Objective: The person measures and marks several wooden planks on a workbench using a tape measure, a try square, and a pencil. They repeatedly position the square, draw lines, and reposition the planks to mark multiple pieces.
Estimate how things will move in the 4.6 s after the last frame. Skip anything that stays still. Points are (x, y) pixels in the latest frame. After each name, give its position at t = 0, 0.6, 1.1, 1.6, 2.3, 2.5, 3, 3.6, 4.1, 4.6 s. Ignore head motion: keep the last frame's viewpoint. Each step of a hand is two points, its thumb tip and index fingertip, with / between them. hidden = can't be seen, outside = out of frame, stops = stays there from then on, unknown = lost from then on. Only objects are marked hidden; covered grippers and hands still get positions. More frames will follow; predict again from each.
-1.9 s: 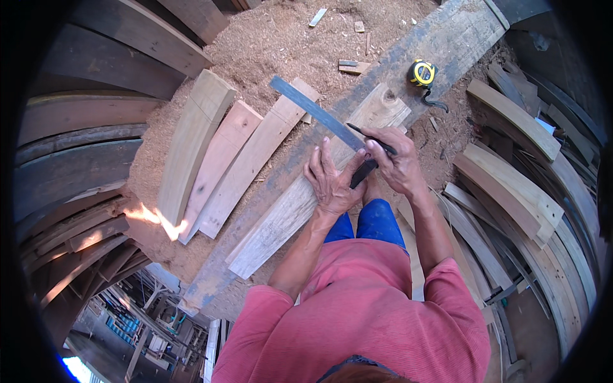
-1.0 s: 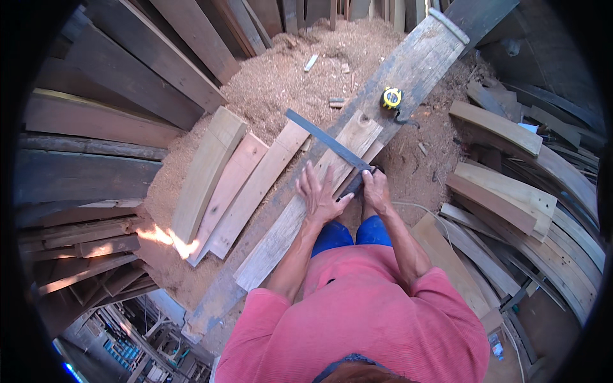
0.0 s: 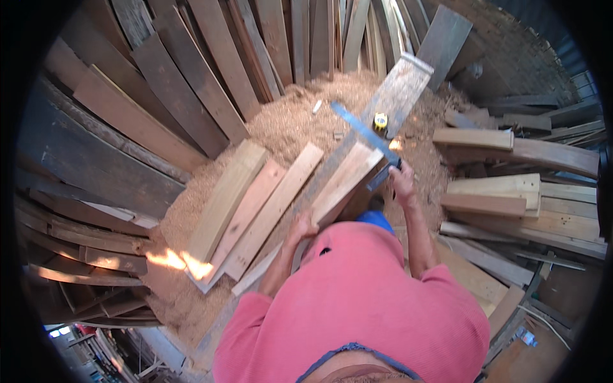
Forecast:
metal try square with black handle: (374, 140) (389, 148) (371, 148) (364, 151) (382, 153) (373, 149) (346, 143) (328, 186) (319, 175) (319, 173)
black pencil: hidden hidden hidden hidden (393, 203) (389, 200) (380, 191) hidden hidden hidden
pale wooden plank with a dark knot: (308, 218) (316, 210) (309, 223) (301, 224) (297, 218) (294, 221) (298, 232) (309, 210) (310, 213) (313, 208)
left hand: (315, 226)/(311, 209) (324, 220)/(320, 197) (316, 231)/(312, 206) (310, 231)/(306, 213) (306, 223)/(290, 209) (308, 224)/(295, 211) (315, 230)/(303, 218) (331, 213)/(318, 188) (340, 211)/(338, 188) (338, 210)/(327, 181)
right hand: (390, 167)/(389, 164) (397, 175)/(397, 175) (385, 176)/(383, 174) (378, 175)/(377, 174) (390, 178)/(391, 177) (387, 175)/(387, 175) (368, 168)/(367, 165) (349, 208)/(346, 206) (339, 202)/(335, 201) (338, 196)/(339, 198)

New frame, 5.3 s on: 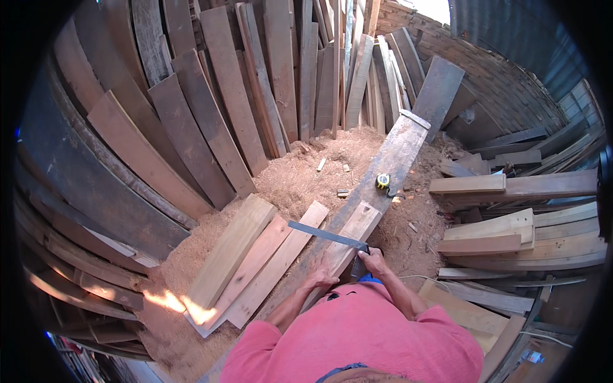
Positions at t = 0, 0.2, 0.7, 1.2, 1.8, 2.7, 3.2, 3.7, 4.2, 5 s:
metal try square with black handle: (339, 239) (336, 229) (314, 226) (311, 207) (355, 210) (345, 225) (345, 226) (342, 228) (345, 227) (363, 204)
black pencil: hidden hidden hidden (358, 239) (375, 238) (396, 236) (392, 238) (389, 241) (392, 242) (405, 228)
pale wooden plank with a dark knot: (326, 268) (323, 265) (306, 261) (305, 258) (286, 258) (284, 267) (286, 266) (285, 268) (286, 268) (307, 257)
left hand: (338, 279)/(324, 250) (332, 275)/(315, 244) (310, 253)/(304, 236) (299, 250)/(296, 227) (275, 253)/(265, 225) (277, 259)/(263, 234) (276, 258)/(264, 233) (275, 259)/(262, 235) (277, 259)/(264, 236) (296, 250)/(311, 249)
right hand: (358, 252)/(356, 254) (355, 245)/(355, 251) (339, 243)/(340, 248) (345, 227)/(340, 232) (388, 217)/(382, 221) (383, 230)/(379, 236) (380, 232)/(375, 240) (378, 234)/(374, 243) (380, 234)/(377, 241) (396, 220)/(388, 225)

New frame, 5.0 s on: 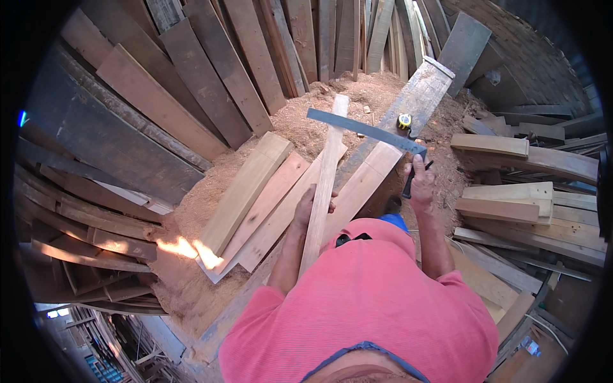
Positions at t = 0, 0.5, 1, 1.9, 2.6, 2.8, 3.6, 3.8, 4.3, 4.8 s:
metal try square with black handle: (383, 136) (373, 152) (369, 172) (348, 174) stops
black pencil: (427, 167) (409, 175) hidden hidden hidden hidden (396, 178) (393, 177) (391, 175) (401, 167)
pale wooden plank with a dark knot: (323, 191) (336, 209) (335, 213) (339, 203) (339, 203) (339, 204) (348, 212) stops
left hand: (311, 183)/(327, 184) (343, 226)/(337, 190) (339, 222)/(338, 197) (361, 204)/(367, 181) (361, 203)/(367, 180) (361, 203)/(368, 180) (369, 208)/(372, 184) stops
right hand: (418, 156)/(409, 161) (401, 170)/(396, 173) (387, 190)/(386, 190) (363, 195)/(365, 196) (363, 194)/(366, 195) (364, 194)/(366, 196) (394, 176)/(392, 175) (389, 176)/(388, 176) (388, 171)/(386, 173) (395, 163)/(394, 169)

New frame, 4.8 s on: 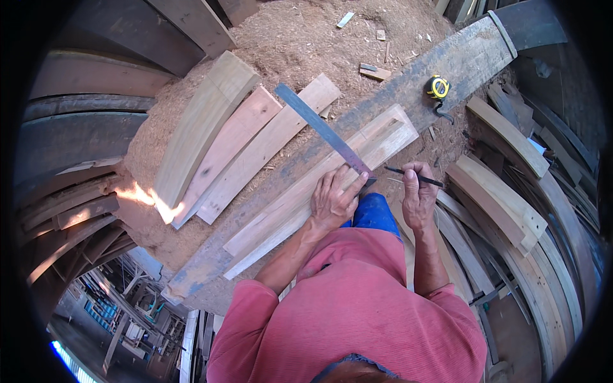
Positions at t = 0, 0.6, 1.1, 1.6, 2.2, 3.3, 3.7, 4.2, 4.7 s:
metal try square with black handle: (337, 143) (315, 124) (356, 168) (357, 164) (358, 164) (362, 168) (362, 170) (360, 172) (349, 162)
black pencil: (414, 176) (463, 189) (372, 182) (370, 178) (368, 178) (385, 178) (393, 193) (396, 202) (380, 183)
left hand: (349, 197)/(366, 174) (274, 156)/(272, 136) (343, 191)/(351, 167) (346, 192)/(361, 175) (347, 192)/(361, 177) (343, 191)/(364, 172) (340, 189)/(360, 168) stops
right hand: (408, 169)/(403, 171) (444, 175)/(442, 161) (369, 185)/(369, 172) (369, 183)/(369, 169) (371, 183)/(368, 170) (381, 180)/(379, 171) (384, 188)/(383, 181) (389, 198)/(388, 188) (374, 179)/(371, 168)

